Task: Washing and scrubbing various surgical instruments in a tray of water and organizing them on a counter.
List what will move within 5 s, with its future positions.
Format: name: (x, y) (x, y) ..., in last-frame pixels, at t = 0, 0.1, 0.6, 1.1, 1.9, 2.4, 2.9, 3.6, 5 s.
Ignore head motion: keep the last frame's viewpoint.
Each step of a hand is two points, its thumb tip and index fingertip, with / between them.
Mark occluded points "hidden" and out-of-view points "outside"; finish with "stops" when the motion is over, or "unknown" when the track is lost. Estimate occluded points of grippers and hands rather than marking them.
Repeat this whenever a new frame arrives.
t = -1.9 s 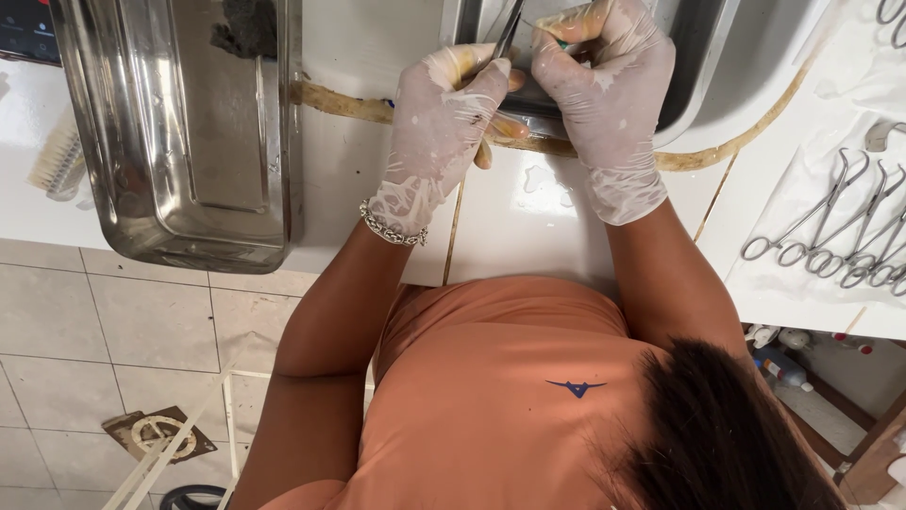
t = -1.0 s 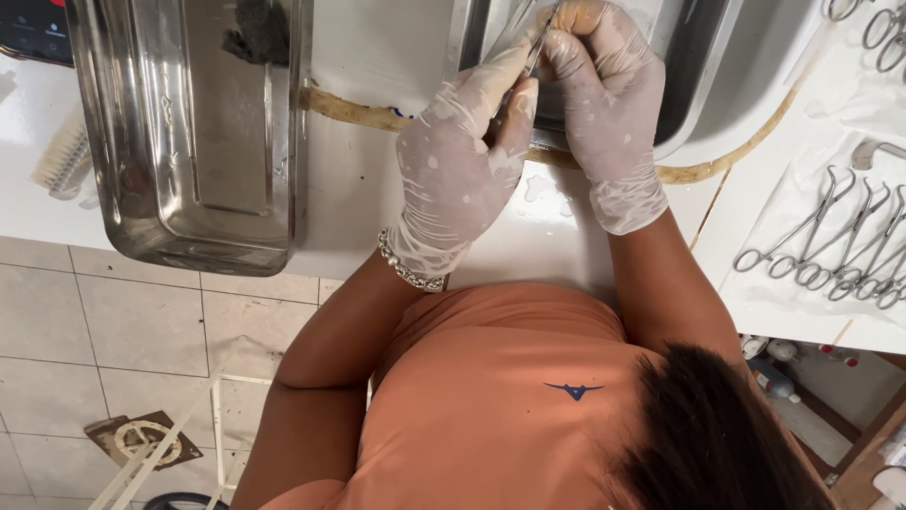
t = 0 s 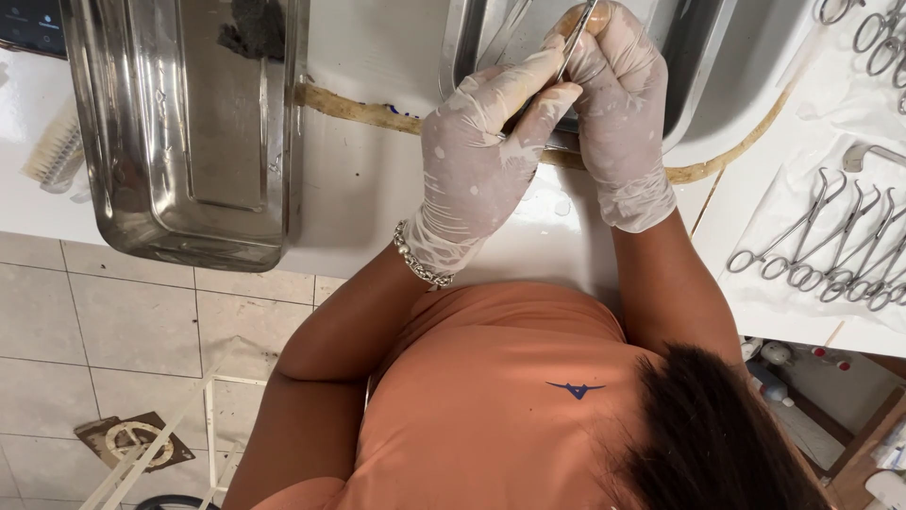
steel tweezers: (569, 48) (567, 48) (562, 48) (558, 33) (508, 35) (518, 37) (520, 43) (528, 47) (537, 43)
left hand: (563, 91)/(558, 50) (558, 92)/(556, 50) (560, 90)/(551, 44) (542, 76)/(545, 37) (504, 61)/outside (507, 70)/outside (514, 71)/(512, 7) (522, 74)/(510, 7) (530, 67)/(525, 12)
right hand: (566, 30)/(558, 52) (566, 35)/(558, 51) (578, 24)/(551, 38) (564, 26)/(550, 45) (538, 42)/(555, 64) (549, 48)/(562, 68) (554, 48)/(567, 61) (553, 39)/(588, 78) (568, 56)/(577, 81)

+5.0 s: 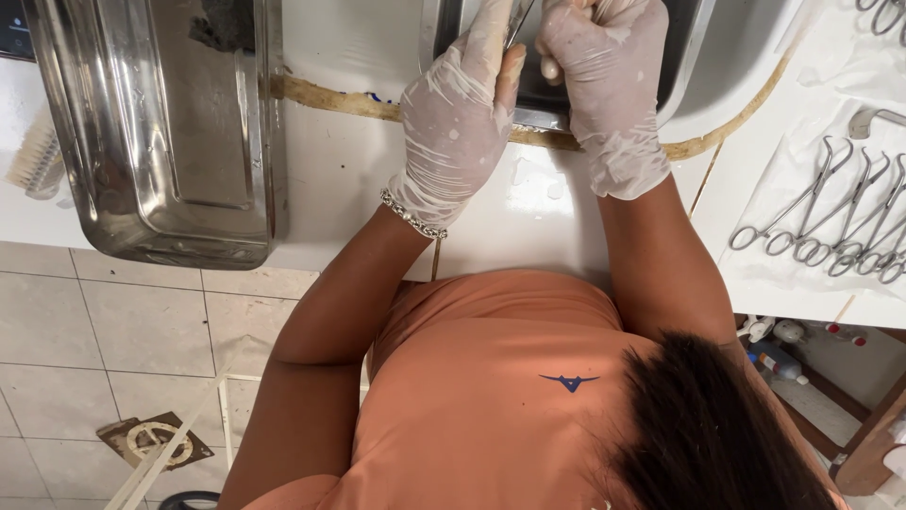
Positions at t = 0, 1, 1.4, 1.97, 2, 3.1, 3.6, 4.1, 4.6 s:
steel tweezers: (518, 23) (522, 20) (527, 19) outside outside outside (621, 21) (751, 131) outside
left hand: (513, 49)/outside (514, 49)/outside (515, 46)/outside (519, 9)/outside (524, 3)/outside (576, 4)/outside (593, 43)/(621, 18) (726, 80)/(734, 93) (713, 83)/(740, 68)
right hand: (549, 34)/(559, 60) (542, 37)/(544, 55) (545, 24)/(571, 47) (684, 43)/(684, 41) (688, 50)/(686, 45) (635, 144)/(622, 143) (612, 172)/(651, 132) (798, 197)/(783, 188) outside

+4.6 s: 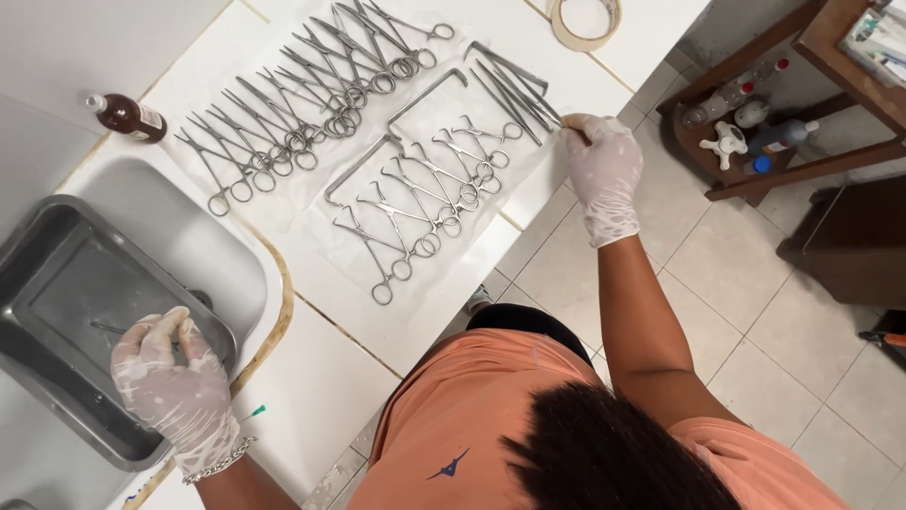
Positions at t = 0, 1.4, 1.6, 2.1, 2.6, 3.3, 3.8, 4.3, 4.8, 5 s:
steel tweezers: (535, 99) (512, 101) stops
flat steel scalpel handle: hidden hidden hidden hidden (108, 301) (169, 323) (318, 209) (352, 178) (310, 191) (318, 178)
steel probe with winged end: (156, 324) (156, 324) (156, 324) (156, 324) (156, 324) (156, 324) (156, 324) (132, 311) (91, 345) (99, 343)
left hand: (181, 328)/(180, 311) (203, 339)/(201, 326) (178, 350)/(161, 344) (145, 339)/(136, 339) (108, 326)/(110, 320) (79, 341)/(79, 334) (139, 331)/(154, 326) (148, 333)/(132, 322) (118, 342)/(113, 324) (129, 335)/(115, 316)
right hand: (570, 131)/(564, 124) (522, 135)/(520, 126) (429, 181)/(423, 172) (236, 364)/(231, 357) (205, 355)/(201, 346) (211, 328)/(233, 327) (336, 231)/(327, 224) (344, 154)/(337, 157) (258, 208)/(254, 200) (175, 324)/(152, 303)

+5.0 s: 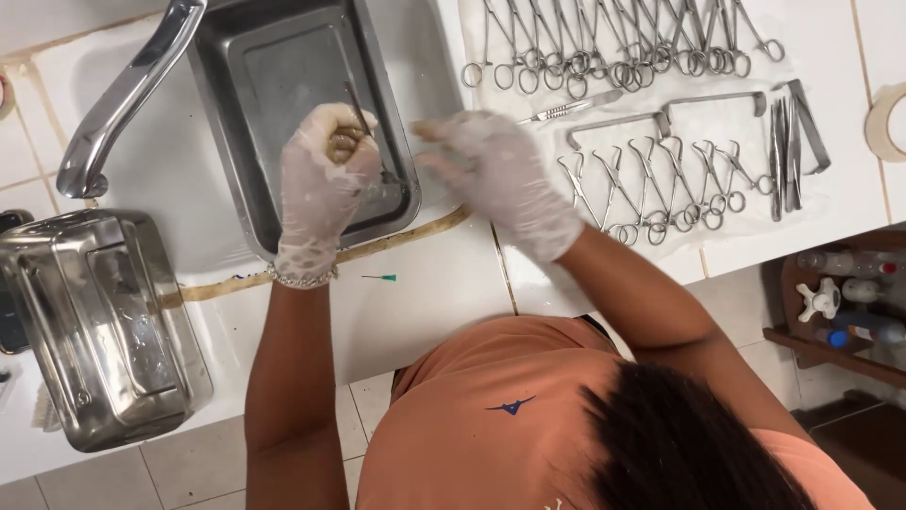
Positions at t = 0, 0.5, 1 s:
steel probe with winged end: (368, 137) (468, 142) hidden
left hand: (368, 143)/(370, 119) (287, 129)/(282, 130) (285, 134)/(287, 132)
right hand: (415, 161)/(414, 131) (518, 139)/(494, 138) (714, 73)/(716, 84)

